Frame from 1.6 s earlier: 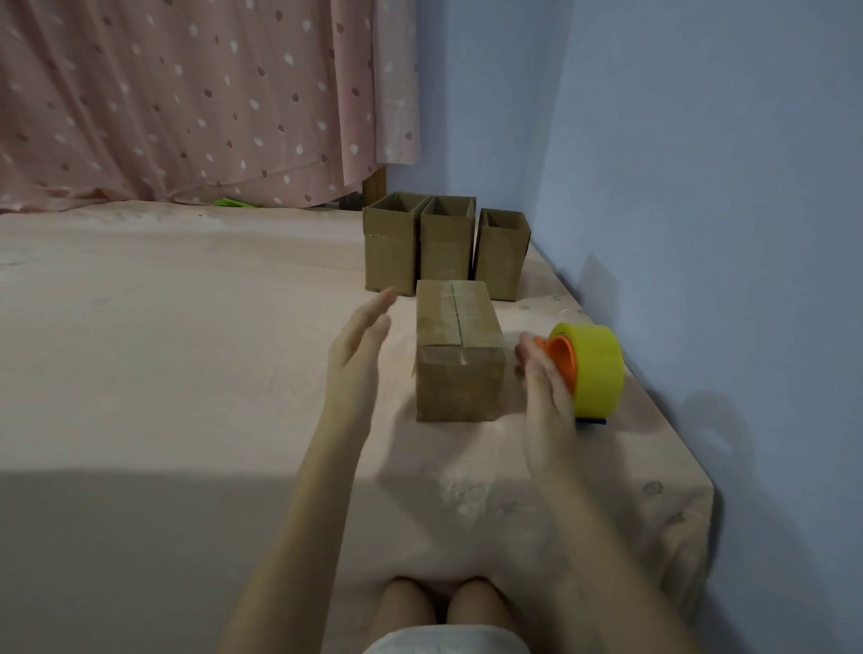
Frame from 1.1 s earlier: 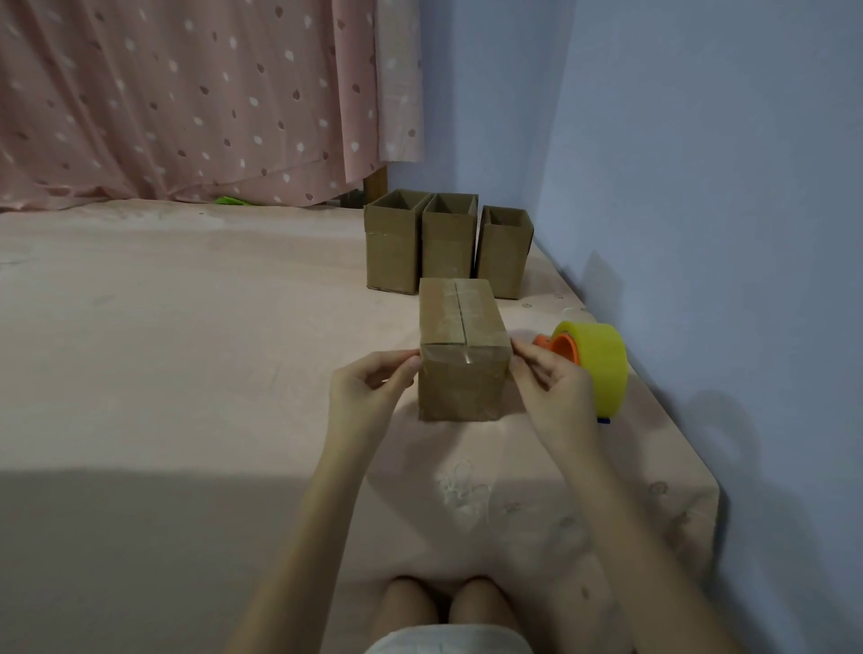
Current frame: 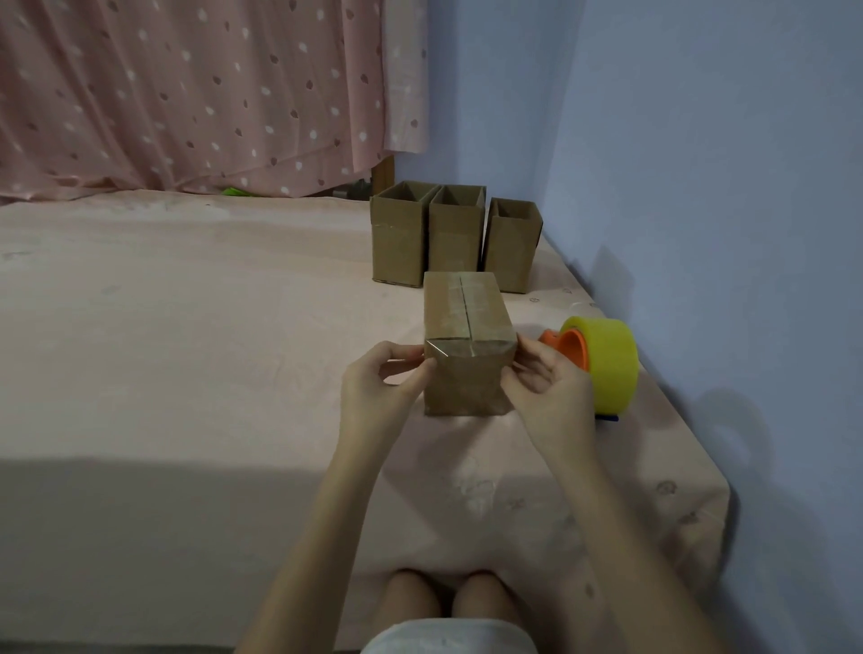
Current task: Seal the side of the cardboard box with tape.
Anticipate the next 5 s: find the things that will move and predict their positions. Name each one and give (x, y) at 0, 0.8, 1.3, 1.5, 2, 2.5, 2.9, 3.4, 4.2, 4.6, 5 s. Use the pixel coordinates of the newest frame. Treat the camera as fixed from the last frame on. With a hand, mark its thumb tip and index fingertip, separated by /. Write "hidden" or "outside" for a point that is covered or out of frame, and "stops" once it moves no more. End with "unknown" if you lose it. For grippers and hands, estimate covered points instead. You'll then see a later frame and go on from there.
small taped cardboard box: (468, 345) (467, 344) (466, 343) (466, 344) (466, 342) (465, 342) (469, 343) (395, 308) (314, 284) (317, 262) (322, 242)
left hand: (430, 361)/(424, 360) (464, 341)/(455, 325) (457, 343)/(453, 323) (451, 338)/(453, 324) (472, 352)/(455, 329) (446, 337)/(453, 323) (433, 340)/(407, 294) (394, 332)/(368, 287) (308, 302)/(289, 277) (310, 274)/(296, 255) (315, 247)/(306, 230)
right hand: (500, 370)/(514, 329) (482, 338)/(483, 327) (470, 350)/(483, 323) (472, 347)/(482, 322) (493, 343)/(482, 322) (507, 336)/(486, 319) (480, 358)/(525, 290) (395, 340)/(419, 290) (317, 313)/(336, 277) (319, 284)/(339, 258) (322, 260)/(345, 239)

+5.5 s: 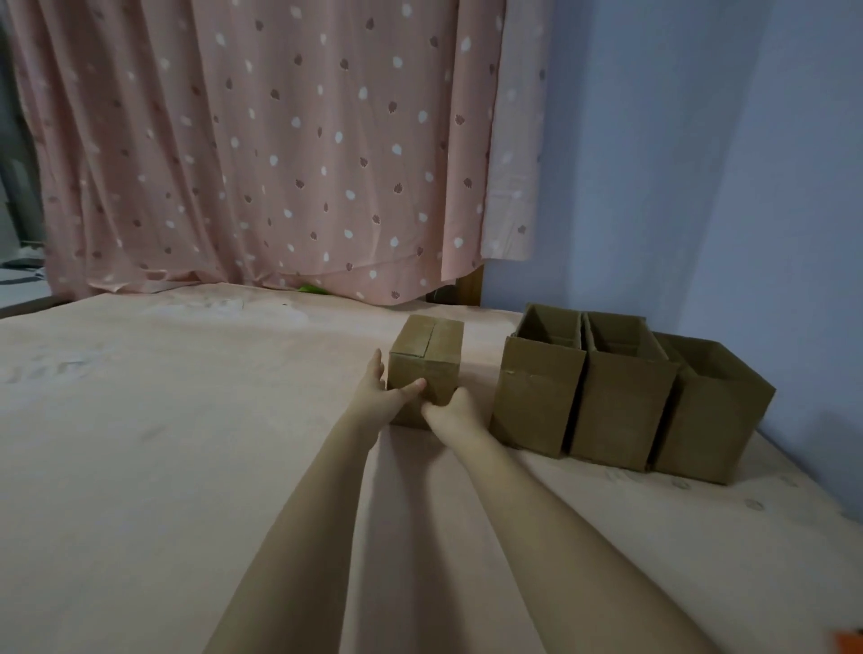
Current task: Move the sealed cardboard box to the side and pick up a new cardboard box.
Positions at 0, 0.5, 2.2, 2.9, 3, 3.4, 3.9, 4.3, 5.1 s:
larger cardboard box with flaps: (539, 382) (541, 376) (575, 448) outside outside outside outside stops
left hand: (429, 379)/(388, 351) (485, 375)/(474, 340) (561, 482)/(531, 461) unknown
right hand: (418, 394)/(433, 398) (524, 415)/(549, 406) (584, 522)/(636, 478) outside outside outside outside outside outside

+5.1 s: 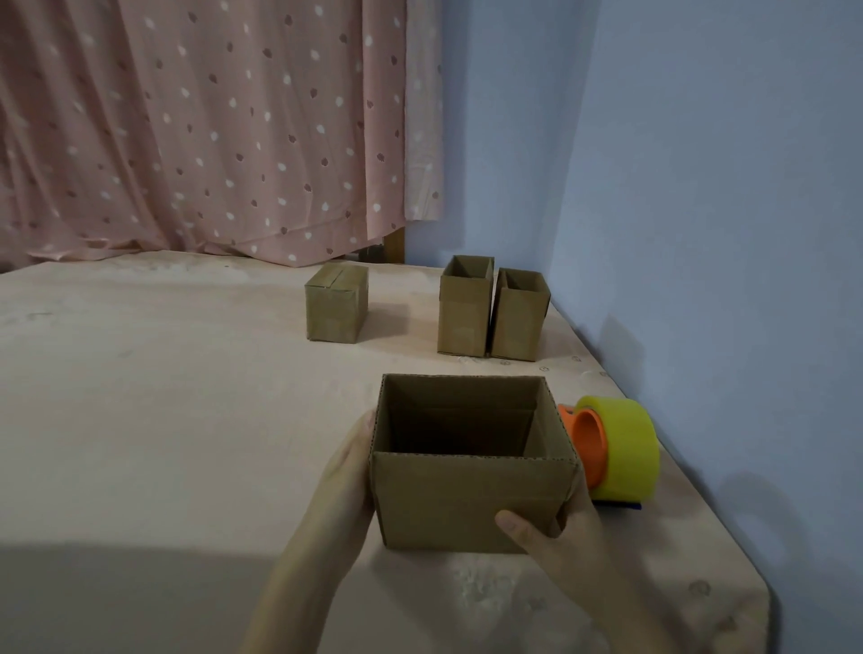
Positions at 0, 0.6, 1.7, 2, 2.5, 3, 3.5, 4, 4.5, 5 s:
larger cardboard box with flaps: (472, 464) (467, 468) (472, 472) (472, 473) (470, 473) (471, 474) (472, 475) stops
left hand: (380, 413)/(418, 409) (384, 431)/(390, 407) (410, 447)/(401, 415) (397, 430)/(391, 405) (423, 455)/(420, 403) (428, 447)/(408, 397) (428, 475)/(408, 397) (429, 471)/(407, 435) (412, 436)/(403, 442) (410, 425)/(405, 404)
right hand: (492, 523)/(532, 436) (549, 493)/(538, 423) (531, 470)/(537, 420) (518, 470)/(536, 420) (539, 466)/(546, 419) (570, 500)/(556, 416) (525, 481)/(538, 418) (524, 463)/(532, 437) (528, 432)/(536, 431) (508, 435)/(534, 408)

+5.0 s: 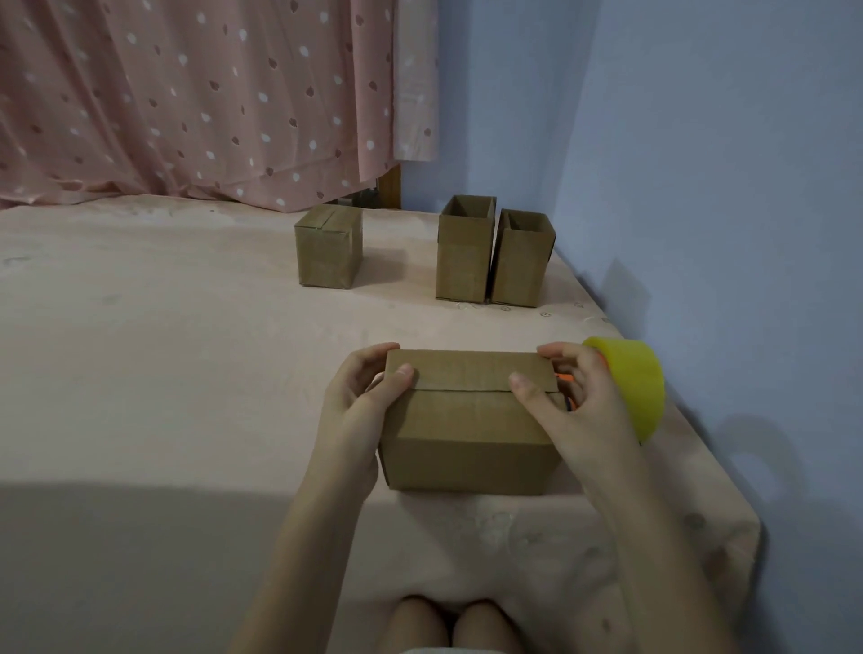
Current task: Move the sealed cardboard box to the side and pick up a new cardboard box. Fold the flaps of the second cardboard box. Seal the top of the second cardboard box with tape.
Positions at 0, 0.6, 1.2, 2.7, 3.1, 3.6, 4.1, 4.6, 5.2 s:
larger cardboard box with flaps: (471, 421) (471, 422) (471, 421) (484, 401) (483, 394) (484, 394) (485, 393) (484, 392) (468, 397)
tape dispenser with yellow roll: (622, 387) (622, 387) (622, 387) (593, 390) (586, 381) (599, 378) (705, 241) (530, 248) (511, 280)
left hand: (408, 365)/(403, 344) (405, 360)/(401, 335) (461, 437)/(438, 377) (465, 399)/(448, 354) (466, 391)/(450, 349) (467, 392)/(450, 348) (470, 390)/(452, 348) (476, 389)/(452, 339) (481, 387)/(422, 323)
right hand: (511, 374)/(538, 346) (510, 374)/(529, 355) (541, 356)/(526, 355) (569, 428)/(575, 423) (560, 429)/(557, 403) (564, 429)/(567, 403) (628, 265)/(651, 299) (511, 182)/(546, 195) (493, 229)/(539, 232)

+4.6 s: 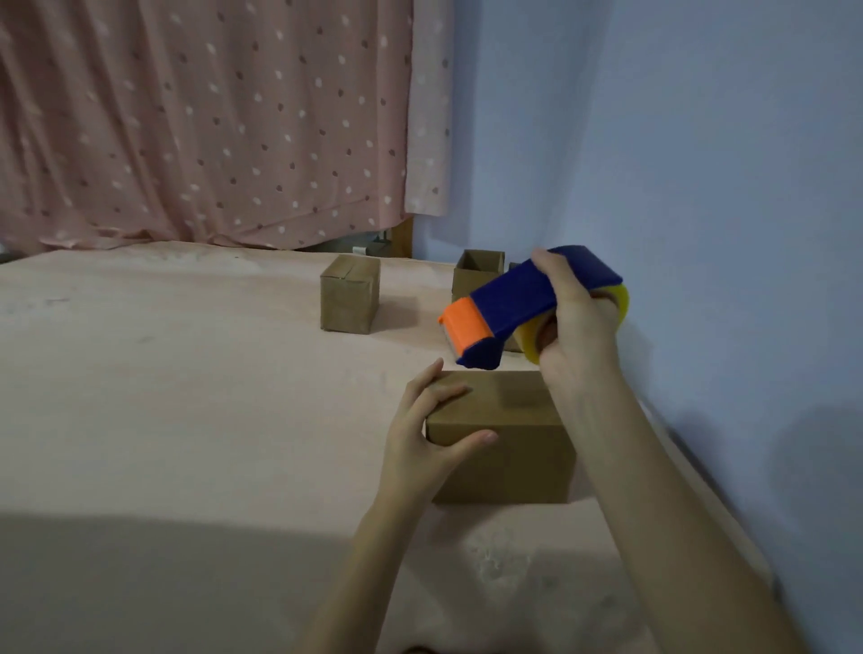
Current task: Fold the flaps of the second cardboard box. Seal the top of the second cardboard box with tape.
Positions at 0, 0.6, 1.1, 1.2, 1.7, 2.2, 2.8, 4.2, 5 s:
tape dispenser with yellow roll: (542, 305) (522, 332) (513, 336) (513, 336) (525, 333) (526, 333) (525, 333) (535, 322) (565, 333)
left hand: (495, 432)/(471, 385) (500, 430)/(446, 370) (410, 362)/(434, 390) (424, 364)/(436, 388) (434, 363)/(447, 365) (438, 361)/(436, 375) (441, 374)/(435, 384) (403, 384)/(412, 392) (391, 346)/(393, 358)
right hand: (527, 251)/(555, 260) (511, 288)/(550, 291) (495, 296)/(537, 295) (496, 296)/(539, 295) (519, 290)/(549, 291) (522, 290)/(549, 292) (523, 291)/(555, 295) (521, 291)/(544, 284) (519, 321)/(550, 300)

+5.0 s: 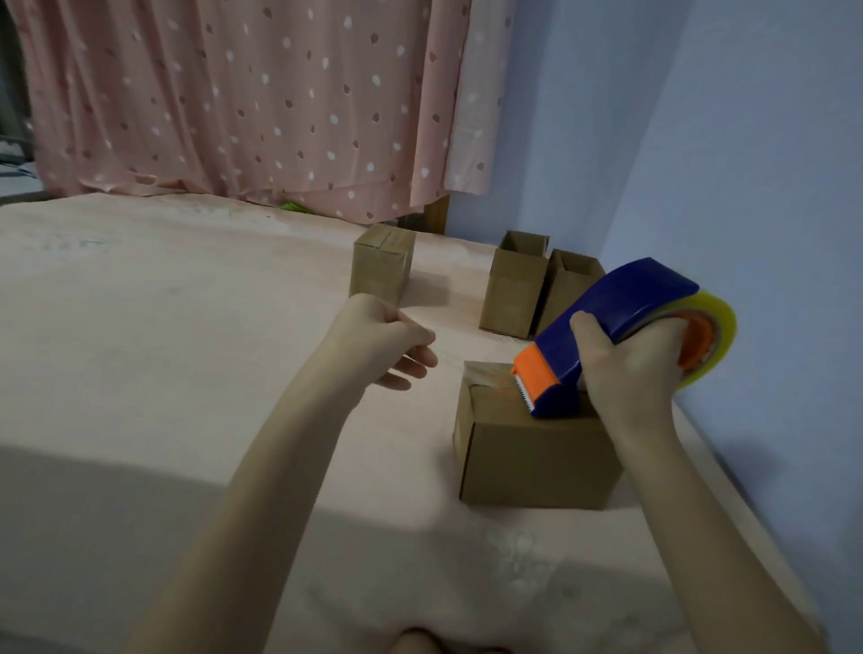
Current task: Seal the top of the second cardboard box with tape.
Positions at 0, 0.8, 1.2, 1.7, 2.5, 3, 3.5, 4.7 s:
larger cardboard box with flaps: (537, 437) (537, 437) (538, 441) (538, 440) (538, 442) (541, 440) (553, 440) (561, 444)
tape dispenser with yellow roll: (628, 333) (629, 342) (627, 338) (627, 335) (613, 342) (622, 332) (668, 324) (673, 339)
left hand: (430, 326)/(431, 339) (422, 391)/(428, 420) (441, 395)/(440, 425) (443, 412)/(435, 436) (482, 399)/(457, 356) (503, 406)/(485, 382) (506, 406)/(485, 380) (548, 402)/(533, 383)
right hand: (574, 313)/(612, 293) (577, 321)/(621, 303) (574, 320)/(616, 298) (567, 318)/(614, 299) (566, 316)/(610, 302) (564, 303)/(603, 293) (634, 283)/(649, 283) (609, 311)/(653, 291)

